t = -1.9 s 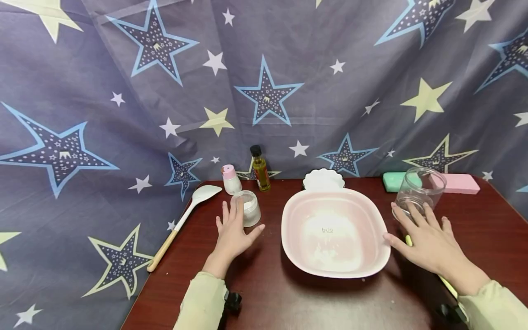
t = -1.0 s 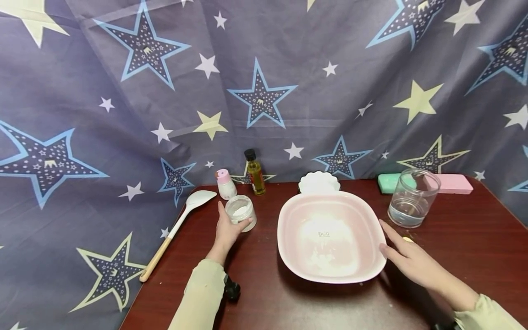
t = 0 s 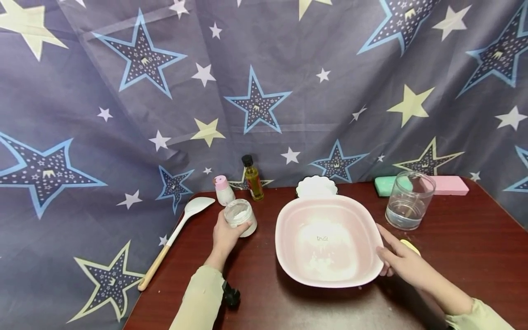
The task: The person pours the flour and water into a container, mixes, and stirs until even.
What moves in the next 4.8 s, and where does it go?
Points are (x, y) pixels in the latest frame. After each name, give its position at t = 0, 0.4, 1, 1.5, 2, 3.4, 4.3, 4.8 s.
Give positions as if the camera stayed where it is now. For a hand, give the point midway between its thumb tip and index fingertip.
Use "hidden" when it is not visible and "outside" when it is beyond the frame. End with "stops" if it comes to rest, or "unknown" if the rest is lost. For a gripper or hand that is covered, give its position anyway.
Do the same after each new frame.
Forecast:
small jar of flour: (241, 217) (243, 210) (264, 201) (286, 205) (303, 211) (305, 212) (307, 214) (285, 201)
left hand: (235, 215) (239, 209) (262, 202) (280, 204) (296, 209) (307, 209) (302, 210) (279, 201)

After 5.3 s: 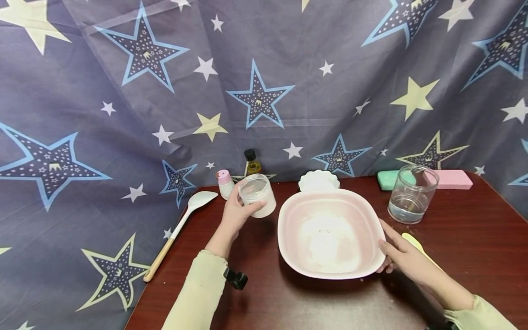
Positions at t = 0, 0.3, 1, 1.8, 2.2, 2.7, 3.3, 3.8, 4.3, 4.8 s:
small jar of flour: (257, 195) (249, 201) (247, 211) stops
left hand: (252, 190) (243, 197) (242, 209) (242, 211) (275, 230) (285, 239) stops
right hand: (371, 229) (370, 226) (371, 228) (371, 227) (371, 229) (376, 228) (418, 207) (416, 195) (410, 191) (409, 189)

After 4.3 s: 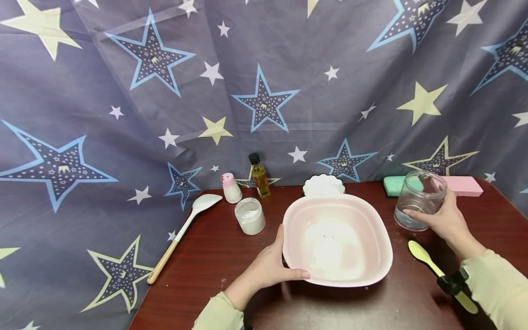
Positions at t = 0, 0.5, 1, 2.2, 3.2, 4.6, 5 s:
clear cup: (420, 201) (420, 201) (425, 199) (388, 206) (367, 212) (358, 208) (361, 206)
right hand: (417, 197) (416, 194) (420, 192) (384, 208) (369, 210) (358, 205) (363, 203)

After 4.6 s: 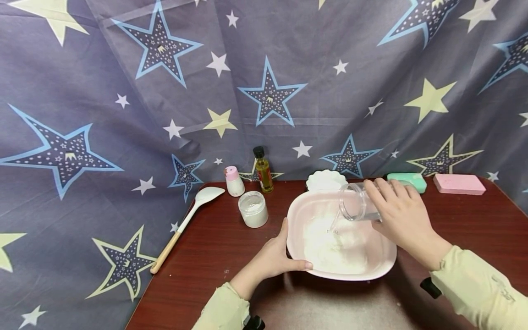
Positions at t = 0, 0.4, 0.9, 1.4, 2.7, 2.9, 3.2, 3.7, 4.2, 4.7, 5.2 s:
clear cup: (365, 203) (368, 201) (368, 199) (370, 198) (371, 205) (370, 206) (370, 206) (368, 203) (386, 189) (423, 195) (428, 197)
right hand: (364, 200) (368, 198) (370, 196) (373, 195) (370, 203) (370, 203) (370, 203) (371, 201) (382, 194) (416, 190) (424, 190)

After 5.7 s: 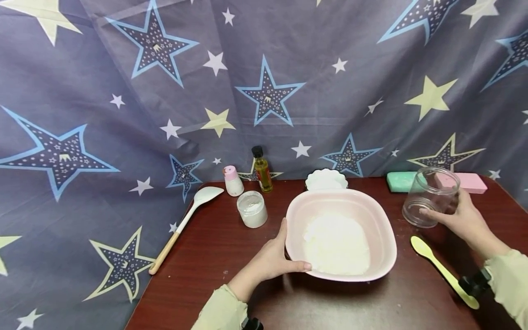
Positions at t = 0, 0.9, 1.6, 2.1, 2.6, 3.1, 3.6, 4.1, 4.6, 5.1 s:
yellow plastic spoon: (443, 270) (443, 270) (440, 258) (438, 250) (417, 219) (387, 228) (372, 241) (359, 254) (336, 247) (338, 226)
right hand: (428, 197) (445, 275) unknown

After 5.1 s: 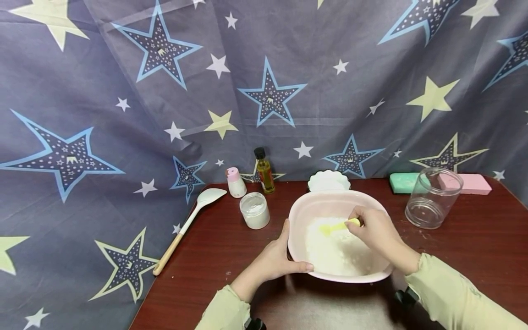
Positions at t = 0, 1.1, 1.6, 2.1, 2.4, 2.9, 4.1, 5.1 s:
yellow plastic spoon: (340, 226) (378, 244) (360, 252) (335, 246) (333, 235) (352, 221) (378, 246) (335, 245)
right hand: (344, 224) (379, 236) (361, 242) (338, 238) (338, 230) (356, 219) (377, 237) (340, 240)

